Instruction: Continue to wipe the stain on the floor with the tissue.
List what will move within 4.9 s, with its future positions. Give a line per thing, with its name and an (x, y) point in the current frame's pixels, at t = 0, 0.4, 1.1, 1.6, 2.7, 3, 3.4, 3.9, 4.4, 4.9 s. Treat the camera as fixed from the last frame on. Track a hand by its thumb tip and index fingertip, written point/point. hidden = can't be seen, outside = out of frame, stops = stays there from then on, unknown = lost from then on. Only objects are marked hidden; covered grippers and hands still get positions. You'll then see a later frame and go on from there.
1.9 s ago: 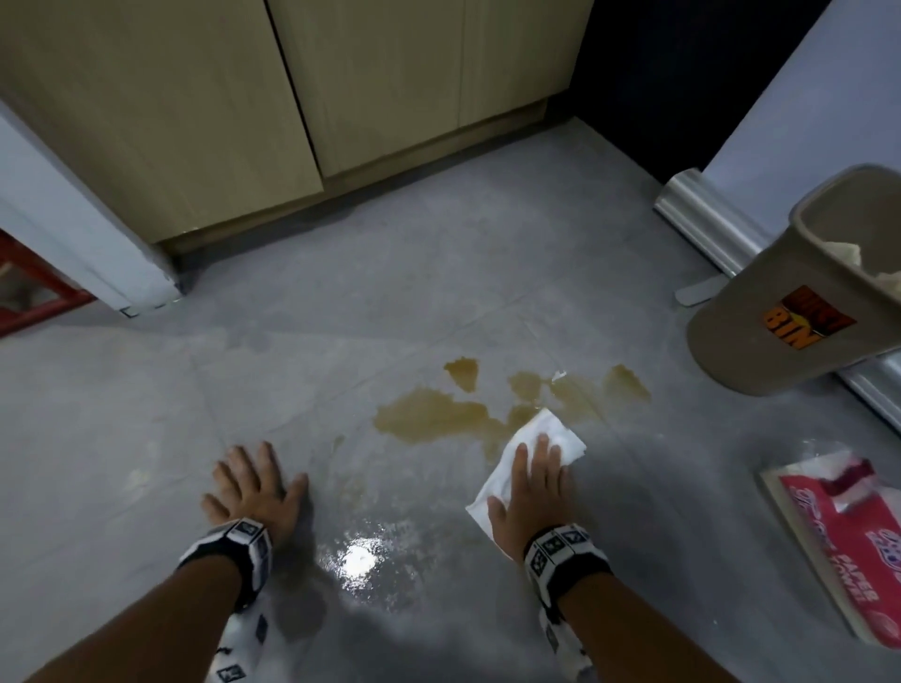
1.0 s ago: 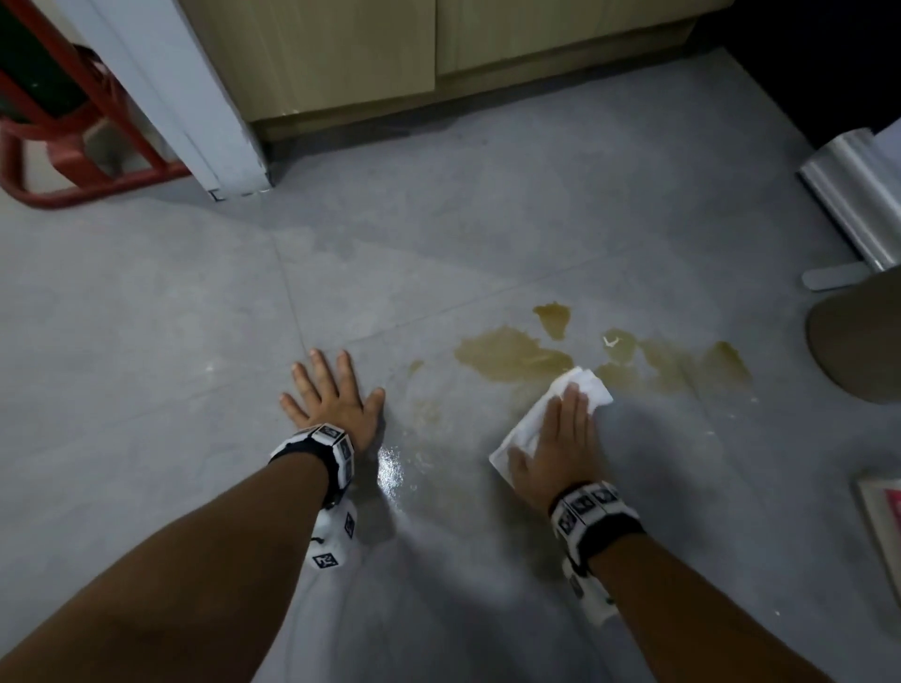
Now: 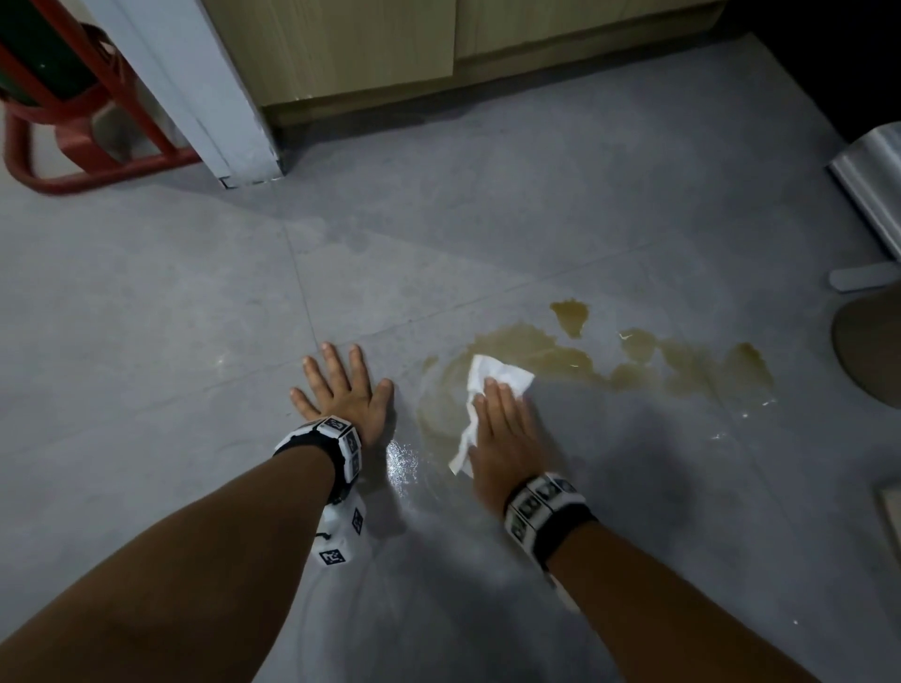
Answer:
white paper tissue, stained yellow-brown: (487, 401) (467, 427) (465, 404) (440, 355) (426, 377) (483, 460) (462, 460) (460, 475) (446, 500) (449, 449)
right hand: (473, 440)/(485, 392) (466, 426)/(462, 414) (439, 438)/(469, 392) (413, 408)/(436, 355) (396, 428)/(415, 373) (479, 528)/(478, 471) (461, 518)/(462, 465) (465, 540)/(457, 482) (453, 564)/(441, 505) (430, 505)/(437, 465)

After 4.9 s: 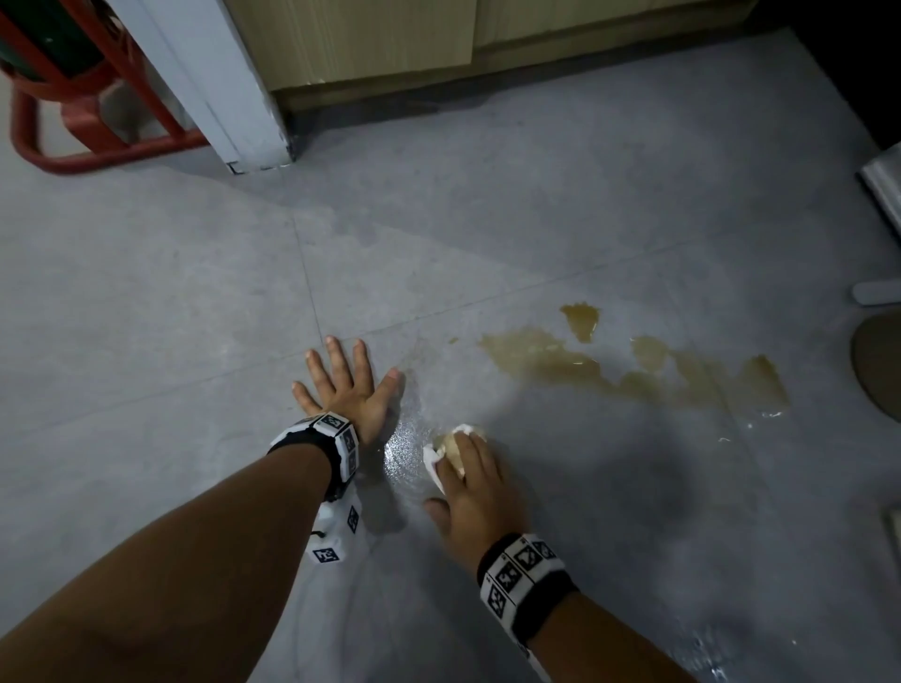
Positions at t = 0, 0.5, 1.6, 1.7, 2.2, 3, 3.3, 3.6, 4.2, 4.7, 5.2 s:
white paper tissue, stained yellow-brown: (450, 451) (492, 445) (462, 480) (485, 477) (467, 480) (415, 438) (448, 380) (465, 409) (433, 326) (439, 324) (458, 358)
right hand: (429, 507)/(438, 465) (504, 437)/(514, 433) (457, 550)/(454, 495) (473, 551)/(473, 488) (478, 545)/(460, 494) (398, 506)/(404, 441) (411, 435)/(438, 378) (460, 479)/(457, 422) (415, 372)/(424, 324) (419, 370)/(424, 323) (430, 411)/(446, 355)

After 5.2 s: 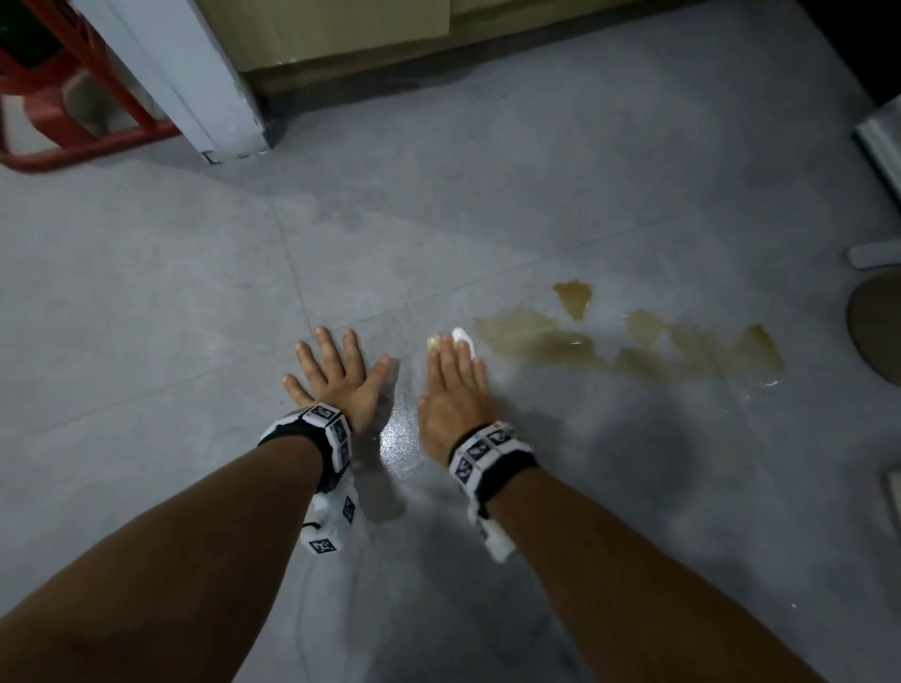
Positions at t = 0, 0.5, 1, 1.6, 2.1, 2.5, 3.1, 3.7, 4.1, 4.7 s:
white paper tissue, stained yellow-brown: (450, 342) (486, 353) (493, 372) (414, 412) (441, 433) (472, 414) (395, 451) (439, 453) (430, 409) (608, 422)
left hand: (385, 360)/(349, 331) (387, 362)/(349, 331) (386, 364)/(350, 332) (387, 363)/(351, 332) (390, 360)/(349, 332) (388, 363)/(349, 332) (388, 360)/(351, 332) (388, 363)/(351, 332) (392, 365)/(349, 332) (451, 347)/(403, 325)
right hand: (425, 398)/(438, 340) (460, 406)/(475, 353) (465, 430)/(482, 375) (418, 470)/(404, 418) (441, 472)/(449, 447) (493, 409)/(497, 391) (405, 503)/(402, 456) (444, 515)/(440, 456) (419, 466)/(430, 404) (617, 433)/(604, 420)

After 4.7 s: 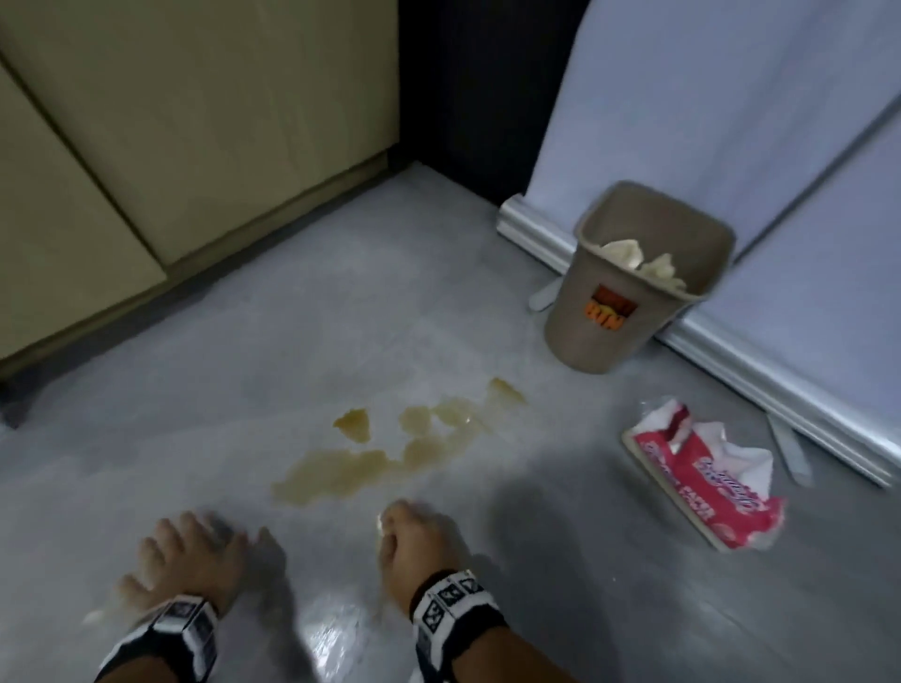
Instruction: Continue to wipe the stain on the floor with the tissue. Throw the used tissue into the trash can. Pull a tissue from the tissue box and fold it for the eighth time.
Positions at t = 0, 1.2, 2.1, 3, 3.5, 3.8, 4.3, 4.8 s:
white paper tissue, stained yellow-brown: (381, 524) (652, 266) hidden hidden hidden hidden hidden hidden
white folded paper tissue: hidden hidden (706, 458) (769, 419) (602, 447) (575, 437) (557, 502) (551, 535)
left hand: (248, 527)/(200, 529) (635, 274)/(627, 275) (688, 495)/(666, 425) (701, 478)/(657, 414) (586, 471)/(535, 399) (586, 470)/(536, 419) (552, 463)/(555, 434) (521, 520)/(523, 503)
right hand: (390, 530)/(381, 523) (676, 265)/(663, 280) (714, 462)/(713, 460) (796, 387)/(793, 401) (613, 421)/(617, 415) (586, 412)/(590, 383) (566, 431)/(590, 398) (566, 457)/(568, 462)

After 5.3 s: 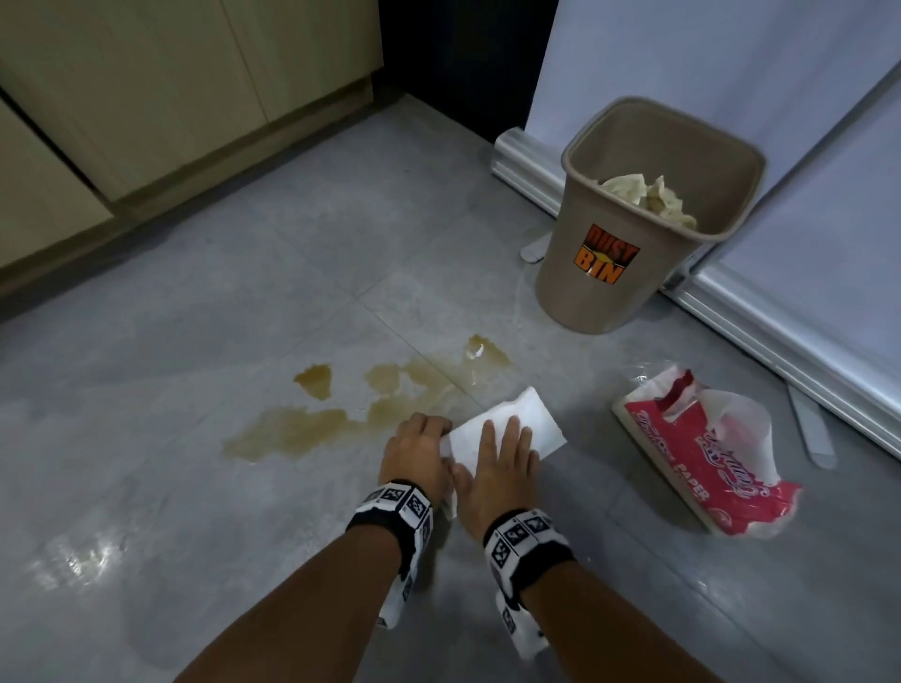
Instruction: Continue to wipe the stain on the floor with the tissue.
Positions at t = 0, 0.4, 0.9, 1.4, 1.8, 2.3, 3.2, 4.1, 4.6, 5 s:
white folded paper tissue: (504, 434) (490, 448) (481, 456) (477, 481) (468, 492) (451, 489) (457, 497) (452, 481) (512, 408) (529, 393)
left hand: (443, 453)/(448, 419) (392, 508)/(325, 458) (391, 508)/(330, 459) (383, 508)/(333, 460) (382, 507)/(332, 462) (371, 500)/(333, 461) (369, 504)/(331, 461) (392, 527)/(353, 493) (450, 554)/(438, 456) (447, 566)/(427, 488)
right hand: (460, 457)/(495, 420) (456, 483)/(488, 441) (443, 502)/(461, 445) (447, 545)/(455, 488) (435, 544)/(451, 482) (425, 540)/(423, 483) (430, 547)/(433, 498) (420, 543)/(425, 498) (473, 428)/(493, 391) (492, 415)/(510, 379)

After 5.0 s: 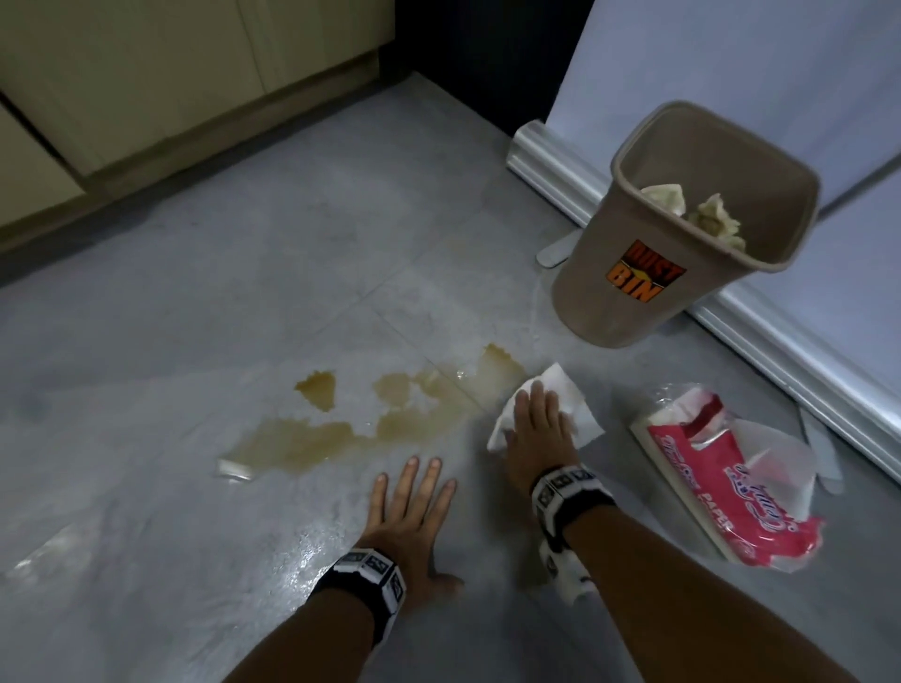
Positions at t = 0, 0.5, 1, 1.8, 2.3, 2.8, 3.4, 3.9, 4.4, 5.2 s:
white folded paper tissue: (546, 410) (530, 397) (499, 410) (523, 395) (515, 384) (512, 357) (452, 394) (456, 414) (460, 428) (461, 440)
left hand: (463, 596)/(436, 506) (463, 591)/(443, 493) (463, 593)/(438, 500) (465, 582)/(452, 478) (466, 579)/(450, 475) (465, 580)/(449, 476) (464, 579)/(444, 480) (455, 580)/(446, 477) (438, 560)/(417, 465) (437, 559)/(417, 465)
right hand: (508, 431)/(526, 393) (498, 419)/(513, 380) (505, 416)/(496, 405) (491, 424)/(514, 393) (492, 415)/(508, 388) (488, 390)/(505, 371) (440, 443)/(442, 413) (444, 467)/(446, 443) (458, 479)/(453, 454) (449, 477)/(473, 478)

